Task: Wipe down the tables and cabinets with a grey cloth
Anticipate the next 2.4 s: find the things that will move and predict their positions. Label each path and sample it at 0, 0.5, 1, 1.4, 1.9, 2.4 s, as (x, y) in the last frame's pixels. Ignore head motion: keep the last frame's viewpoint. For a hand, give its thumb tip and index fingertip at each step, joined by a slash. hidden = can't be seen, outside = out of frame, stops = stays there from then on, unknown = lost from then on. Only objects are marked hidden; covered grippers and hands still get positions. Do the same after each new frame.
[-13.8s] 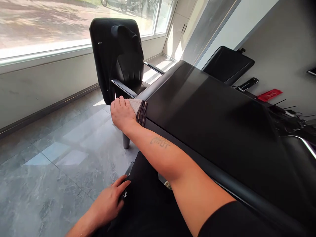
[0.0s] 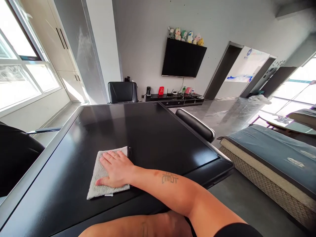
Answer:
grey cloth with dark edge: (110, 172) (156, 155) (191, 152) (184, 151) (117, 176) (140, 169)
right hand: (94, 182)/(99, 159) (145, 158)/(146, 143) (183, 150)/(180, 141) (172, 149)/(175, 140) (99, 185)/(102, 170) (128, 182)/(127, 162)

